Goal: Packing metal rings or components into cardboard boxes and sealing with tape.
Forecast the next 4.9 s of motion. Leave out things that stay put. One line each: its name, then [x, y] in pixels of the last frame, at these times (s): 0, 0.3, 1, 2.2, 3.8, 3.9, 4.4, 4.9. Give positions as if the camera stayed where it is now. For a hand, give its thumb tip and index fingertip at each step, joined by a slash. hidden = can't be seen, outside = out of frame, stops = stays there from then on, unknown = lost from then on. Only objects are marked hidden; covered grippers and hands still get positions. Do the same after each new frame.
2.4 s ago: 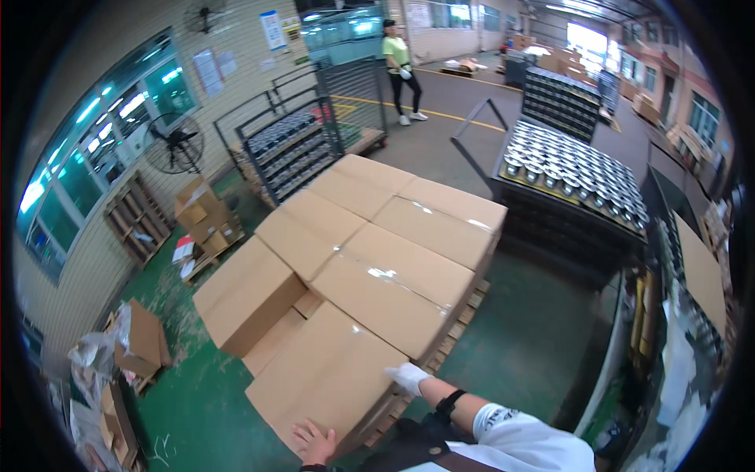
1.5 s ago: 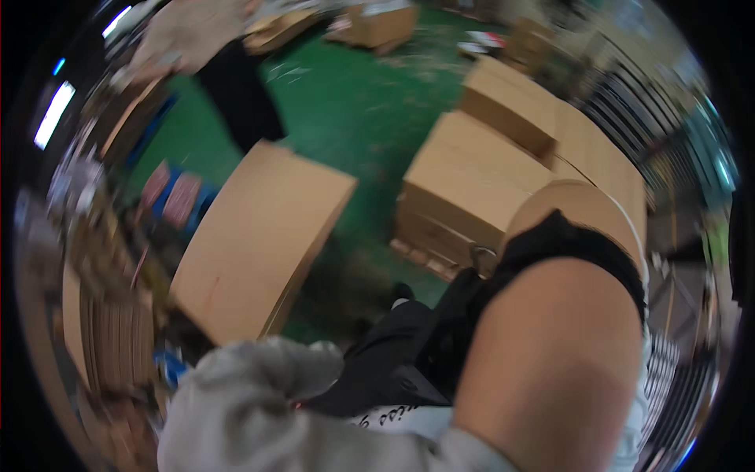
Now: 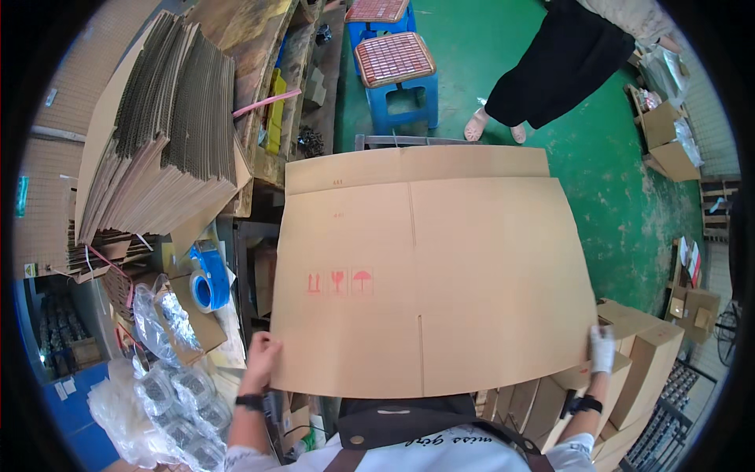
cardboard box: [425, 287] [524, 419] outside [471, 309] [302, 283] [346, 271] [366, 273] [354, 277]
blue tape dispenser: [209, 278] [209, 278] [209, 278] [209, 278] [171, 293] [262, 319] [407, 311] [294, 292]
left hand: [276, 341]/[272, 335] [168, 380]/[168, 343] [205, 361]/[194, 340] [447, 377]/[446, 316] [286, 235]/[278, 201] [311, 236]/[292, 203] [362, 266]/[391, 268] [282, 233]/[289, 234]
right hand: [595, 324]/[600, 325] [698, 250]/[694, 235] [664, 288]/[667, 258] [561, 278]/[547, 238] [226, 277]/[188, 215] [359, 321]/[321, 235] [480, 287]/[471, 260] [372, 303]/[324, 254]

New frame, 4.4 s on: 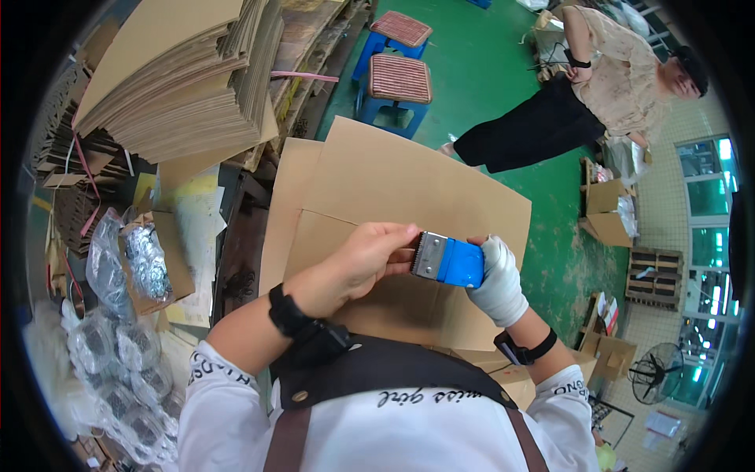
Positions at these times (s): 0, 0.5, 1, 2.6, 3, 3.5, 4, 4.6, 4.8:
cardboard box: [407, 236] [401, 236] [388, 237] [406, 225] [436, 177] [415, 232] [399, 219] stops
blue tape dispenser: [448, 261] [380, 231] [351, 220] [517, 254] [535, 278] [561, 316] [228, 358] [188, 376] [188, 376]
flat cardboard sheet: [165, 41] [165, 41] [165, 41] [165, 41] [165, 41] [165, 41] [165, 41] [190, 8] outside
left hand: [412, 228]/[423, 237] [317, 191]/[317, 194] [314, 195]/[312, 181] [289, 177]/[304, 199] [209, 249]/[249, 228] [308, 257]/[296, 241] [249, 387]/[232, 379] [76, 248]/[82, 249] [85, 229]/[91, 242]
right hand: [471, 266]/[473, 244] [405, 260]/[386, 213] [373, 241]/[376, 194] [519, 255]/[521, 261] [517, 288]/[523, 287] [559, 322]/[550, 316] [319, 440]/[292, 422] [253, 7]/[285, 9] outside/[327, 4]

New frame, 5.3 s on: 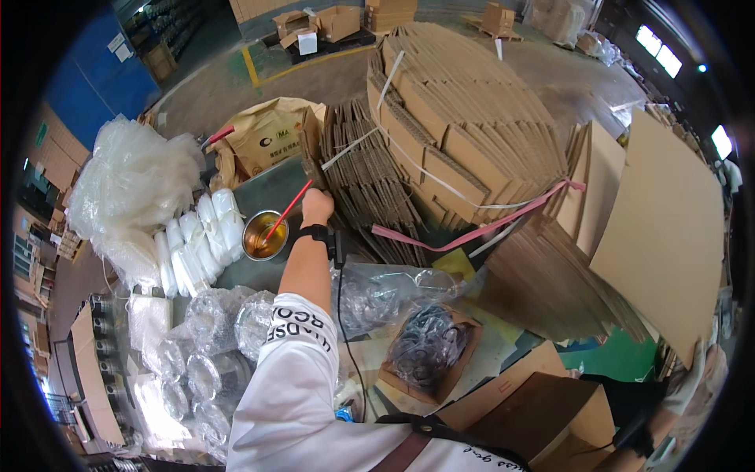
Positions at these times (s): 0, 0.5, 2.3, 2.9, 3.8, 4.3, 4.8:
cardboard box: [543, 425] [543, 425] [543, 425] [543, 425] [543, 425] [549, 441] [535, 422]
cardboard grid divider: [313, 159] [266, 137] [555, 469] [530, 450] [544, 446] [537, 427] [537, 427]
flat cardboard sheet: [661, 230] [676, 434] hidden hidden hidden hidden hidden
left hand: [325, 190]/[312, 194] [236, 153]/[239, 136] [565, 426]/[562, 409] [543, 410]/[558, 395] [523, 450]/[542, 428] [517, 441]/[518, 421] [463, 449]/[458, 434]
right hand: [701, 347]/[706, 337] [681, 413]/[684, 404] outside outside [544, 468]/[560, 447] outside outside

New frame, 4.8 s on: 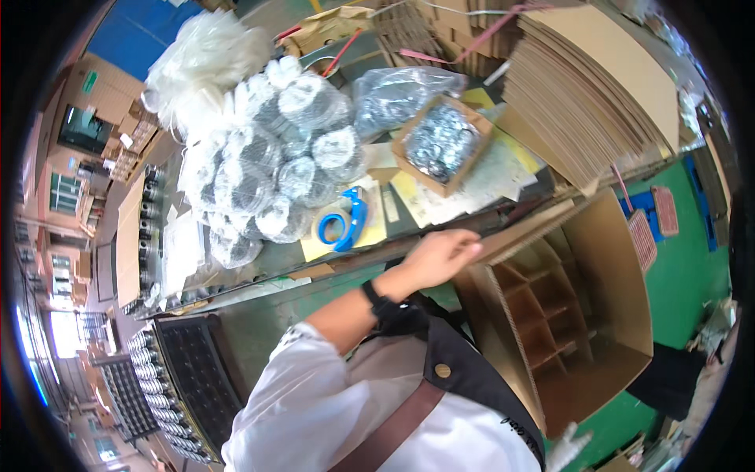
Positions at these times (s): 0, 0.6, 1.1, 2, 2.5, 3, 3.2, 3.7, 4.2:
bubble-wrapped metal part: [309, 101] [309, 101] [322, 92] [568, 237] stops
bubble-wrapped metal part: [242, 186] [244, 188] [248, 172] [545, 245] [537, 254] stops
bubble-wrapped metal part: [283, 219] [283, 219] [283, 219] hidden hidden [272, 221] [301, 207] [321, 204] [268, 207]
bubble-wrapped metal part: [336, 151] [336, 151] [336, 151] [336, 151] [336, 151] [336, 151] [353, 151] [443, 159] [566, 184]
left hand: [468, 247]/[466, 234] [248, 216]/[247, 199] [239, 202]/[242, 198] [534, 266]/[533, 261] [561, 314]/[565, 302] [281, 241]/[281, 224] [302, 227]/[303, 222] [326, 226]/[323, 216] [281, 231]/[269, 208]
right hand: [573, 423]/[590, 426] [311, 124]/[320, 111] [338, 98]/[353, 94] [612, 242]/[616, 239] [687, 409]/[686, 382] [461, 228]/[460, 214] [364, 179]/[360, 163] [360, 140]/[359, 130] [597, 239]/[581, 205]

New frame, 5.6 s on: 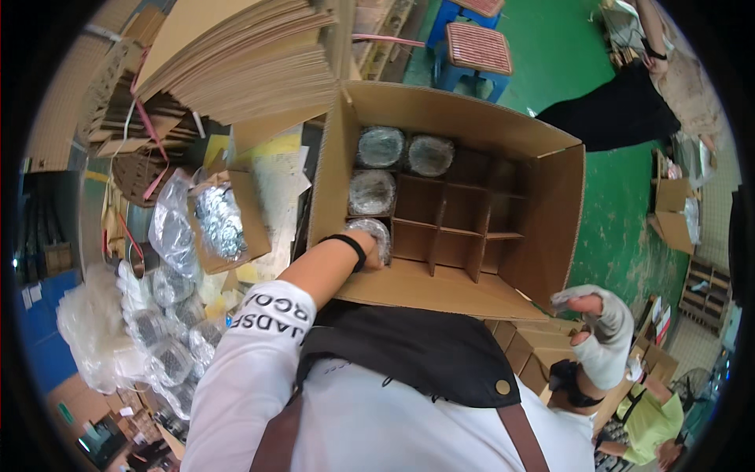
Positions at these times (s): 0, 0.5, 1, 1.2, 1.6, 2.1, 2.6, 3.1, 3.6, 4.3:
bubble-wrapped metal part: [159, 316] [159, 316] [164, 299] [166, 284] [173, 252] [427, 186] [410, 198] [415, 205] stops
bubble-wrapped metal part: [189, 351] [189, 351] [197, 326] [214, 349] [241, 385] [282, 275] [365, 248] [404, 251] [395, 244] hidden
left hand: [380, 263]/[368, 250] [187, 342]/[173, 341] [186, 374]/[183, 372] [207, 406]/[197, 407] [220, 409]/[214, 403] [265, 335]/[249, 296] [372, 277]/[360, 246] [408, 267]/[406, 262] [388, 268]/[397, 254] [236, 368]/[214, 357]
right hand: [568, 342]/[569, 300] [356, 336]/[356, 310] [145, 352]/[143, 339] [150, 338]/[149, 328] [142, 288]/[141, 279] [430, 192]/[437, 186] [402, 221]/[404, 214] [662, 303]/[658, 278] [651, 431]/[665, 429] [240, 328]/[239, 319]

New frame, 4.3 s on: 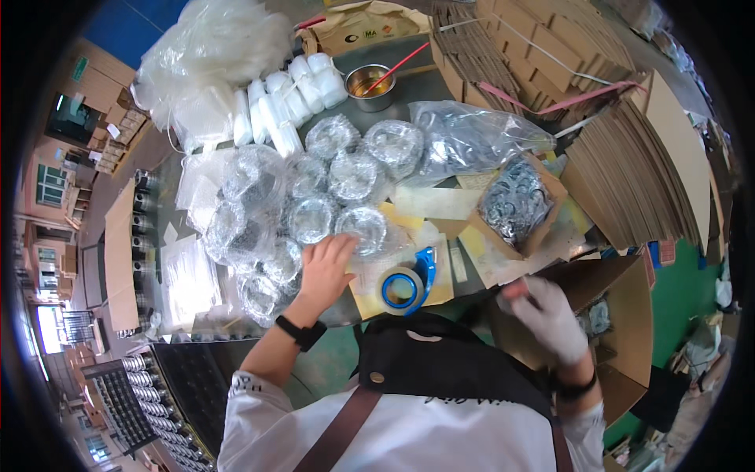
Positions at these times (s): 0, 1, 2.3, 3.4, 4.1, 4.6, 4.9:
bubble-wrapped metal part: [356, 178] [634, 330] [607, 348] stops
bubble-wrapped metal part: [361, 230] [376, 216] hidden hidden [580, 363] stops
bubble-wrapped metal part: [393, 146] hidden hidden [369, 173] [622, 381] stops
bubble-wrapped metal part: [281, 262] hidden hidden [329, 283] [398, 275] [584, 392] [554, 385]
left hand: [354, 275]/[356, 244] [380, 249]/[363, 219] [590, 405]/[591, 392] [337, 309]/[338, 289] [394, 297]/[370, 257] [563, 394]/[566, 380] [535, 394]/[538, 387]
right hand: [514, 301]/[511, 291] [638, 352]/[641, 329] [608, 436]/[608, 423] [371, 185]/[380, 175] [620, 368]/[618, 368] [654, 389]/[654, 381] outside

